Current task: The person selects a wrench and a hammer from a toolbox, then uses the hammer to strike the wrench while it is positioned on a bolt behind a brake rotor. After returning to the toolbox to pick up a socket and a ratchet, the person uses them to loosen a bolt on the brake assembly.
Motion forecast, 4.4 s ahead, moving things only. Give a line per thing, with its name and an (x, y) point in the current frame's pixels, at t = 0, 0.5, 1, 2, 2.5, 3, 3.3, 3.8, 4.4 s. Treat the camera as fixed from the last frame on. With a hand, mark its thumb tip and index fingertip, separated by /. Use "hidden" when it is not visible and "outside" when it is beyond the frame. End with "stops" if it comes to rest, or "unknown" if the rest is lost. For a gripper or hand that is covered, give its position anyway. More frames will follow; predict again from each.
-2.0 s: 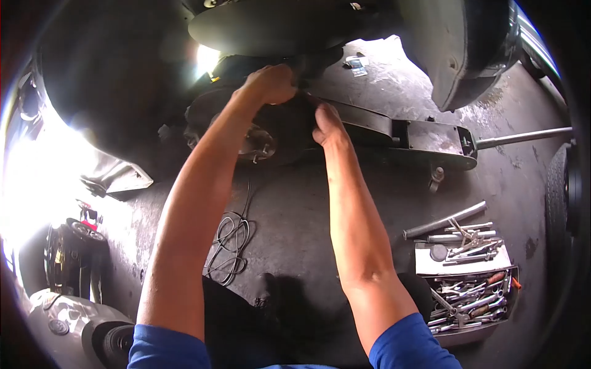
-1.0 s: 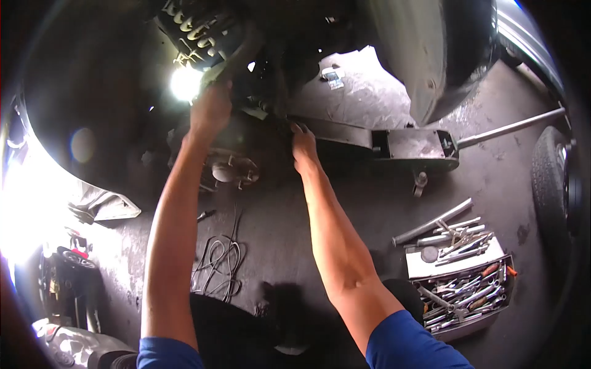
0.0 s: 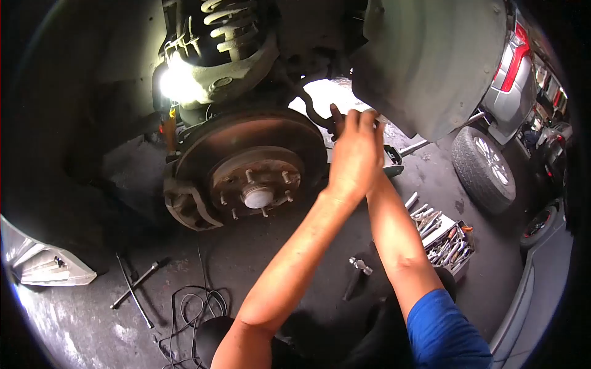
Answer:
curved steering tie rod end: (312, 111) (299, 108) (298, 112) hidden hidden hidden hidden (293, 110) (298, 116)
left hand: (380, 128)/(374, 117) (377, 151)/(374, 142) (361, 242)/(355, 243) (184, 289)/(184, 284) (62, 277)/(58, 273) (64, 258)/(61, 254) (63, 267)/(56, 261) (120, 302)/(108, 297) (131, 281)/(115, 266)
right hand: (330, 121)/(331, 119) (321, 139)/(317, 134) (320, 145)/(315, 138) (310, 151)/(314, 134) (313, 153)/(320, 135) (316, 153)/(322, 138) (310, 155)/(316, 140) (322, 148)/(312, 142) (322, 147)/(317, 144)

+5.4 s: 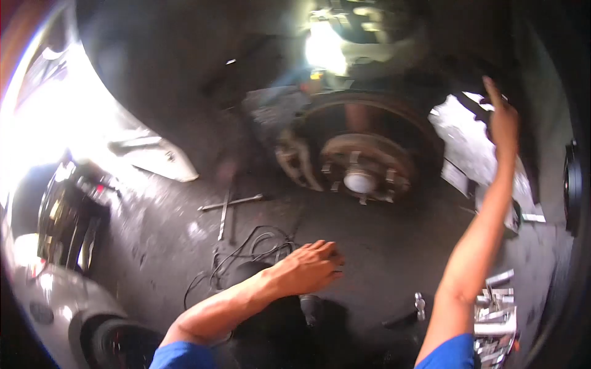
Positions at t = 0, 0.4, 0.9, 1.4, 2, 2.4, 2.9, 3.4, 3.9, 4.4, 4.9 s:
curved steering tie rod end: (471, 105) (465, 76) (456, 138) hidden hidden hidden hidden hidden hidden hidden hidden
left hand: (340, 277)/(341, 262) (334, 283)/(331, 267) (335, 289)/(328, 279) (350, 306)/(342, 298) outside/(265, 355) (211, 347)/(206, 323) (220, 299)/(231, 279) (165, 213)/(176, 222) (140, 202)/(157, 214) (167, 222)/(179, 228) (172, 234)/(188, 238)
right hand: (493, 101)/(486, 80) (473, 52)/(484, 68) (469, 153)/(477, 148) unknown

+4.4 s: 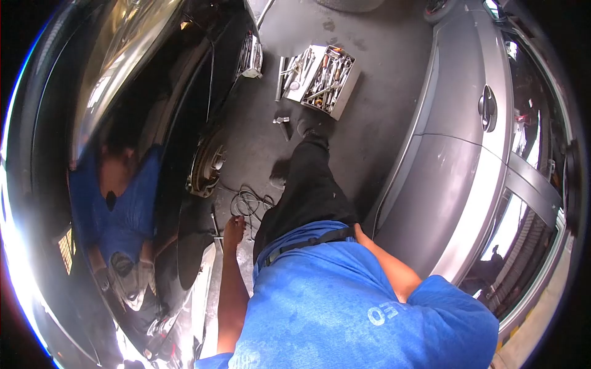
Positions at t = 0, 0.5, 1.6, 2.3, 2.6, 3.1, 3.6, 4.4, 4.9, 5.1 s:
left hand: (242, 216)/(242, 218) (245, 215)/(244, 217) (241, 209)/(241, 210) (241, 234)/(247, 229) (310, 265)/(313, 265) (334, 249)/(333, 247) (337, 251)/(330, 246) (336, 241)/(326, 238) (343, 230)/(337, 226) (348, 227)/(344, 224)
right hand: (342, 233)/(340, 229) (342, 235)/(340, 230) (381, 210)/(370, 208) (266, 205)/(257, 197) (289, 175)/(286, 173) (324, 246)/(321, 243) (333, 252)/(329, 238) (338, 254)/(337, 243) (337, 251)/(333, 242) (335, 247)/(333, 237)

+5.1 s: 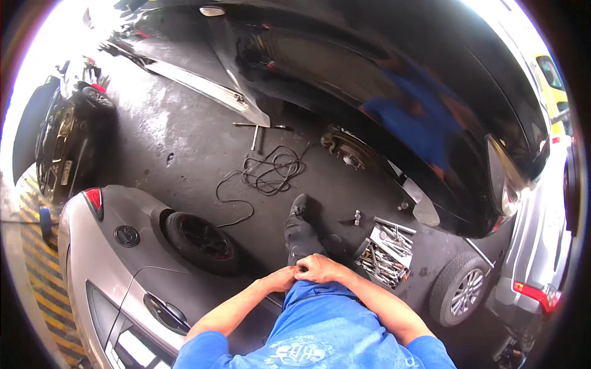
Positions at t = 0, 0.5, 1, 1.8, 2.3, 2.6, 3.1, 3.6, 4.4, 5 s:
left hand: (300, 283)/(301, 280) (317, 277)/(321, 271) (302, 280)/(307, 276) (280, 282)/(281, 272) (288, 269)/(286, 252) (282, 251)/(286, 229) (287, 261)/(284, 246) (283, 256)/(285, 258) (277, 242)/(273, 251) (252, 246)/(254, 256)
right hand: (297, 276)/(301, 272) (299, 277)/(302, 274) (295, 280)/(299, 278) (295, 282)/(300, 280) (296, 278)/(302, 276) (296, 279)/(302, 276) (296, 265)/(302, 270) (284, 256)/(286, 252) (299, 257)/(297, 250) (337, 324)/(327, 319)

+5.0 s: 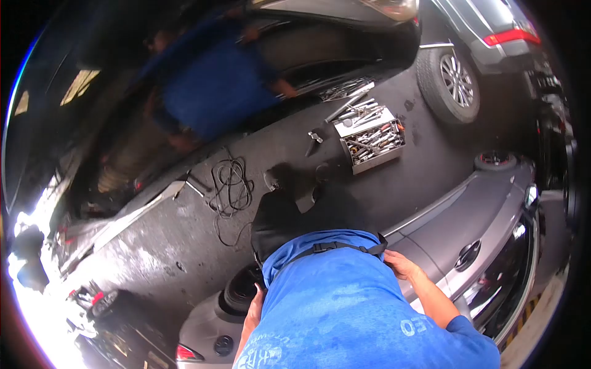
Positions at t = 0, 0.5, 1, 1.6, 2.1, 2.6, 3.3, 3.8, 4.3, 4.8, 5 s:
brake rotor and hub assembly: (241, 121) (241, 121) (241, 121) (245, 114) (238, 112) (232, 118) (228, 125) (229, 127) (232, 121) (247, 123) (247, 123)
metal work lamp with orange handle: hidden hidden hidden (182, 84) (182, 84) (182, 84) (182, 84) (182, 84) (163, 90) (231, 90) (254, 101)
left hand: (263, 285)/(274, 286) (244, 276)/(251, 281) (227, 227)/(231, 232) (215, 132)/(207, 126) (206, 133)/(205, 125) (192, 122)/(196, 115) (190, 117)/(193, 112) (189, 108)/(190, 104) (183, 102)/(178, 101) (215, 124)/(206, 118) (233, 132)/(230, 117)
right hand: (381, 254)/(372, 255) (369, 276)/(359, 282) (333, 139)/(333, 141) (284, 102)/(280, 98) (269, 92)/(264, 90) (267, 108)/(264, 108) (259, 116)/(256, 116) (257, 117)/(255, 120) (257, 117)/(254, 120) (279, 84)/(273, 86) (280, 89)/(273, 91)

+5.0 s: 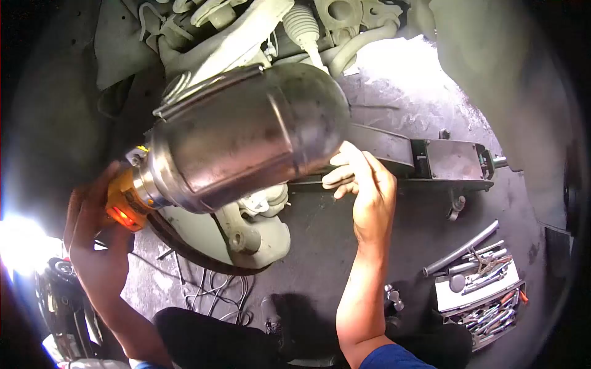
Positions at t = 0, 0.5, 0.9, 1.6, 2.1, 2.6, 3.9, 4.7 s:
metal work lamp with orange handle: (226, 146) (239, 128) (241, 127) (209, 95) (199, 86) (142, 69) (165, 91) (170, 105)
left hand: (111, 226)/(109, 166) (140, 206)/(125, 169) (143, 207)/(127, 167) (131, 193)/(106, 160) (125, 192)/(103, 165) (105, 174)/(87, 158) (116, 170)/(101, 150) (126, 167)/(125, 142)
right hand: (362, 152)/(338, 153) (318, 188)/(312, 194) (288, 198)/(283, 187) stops

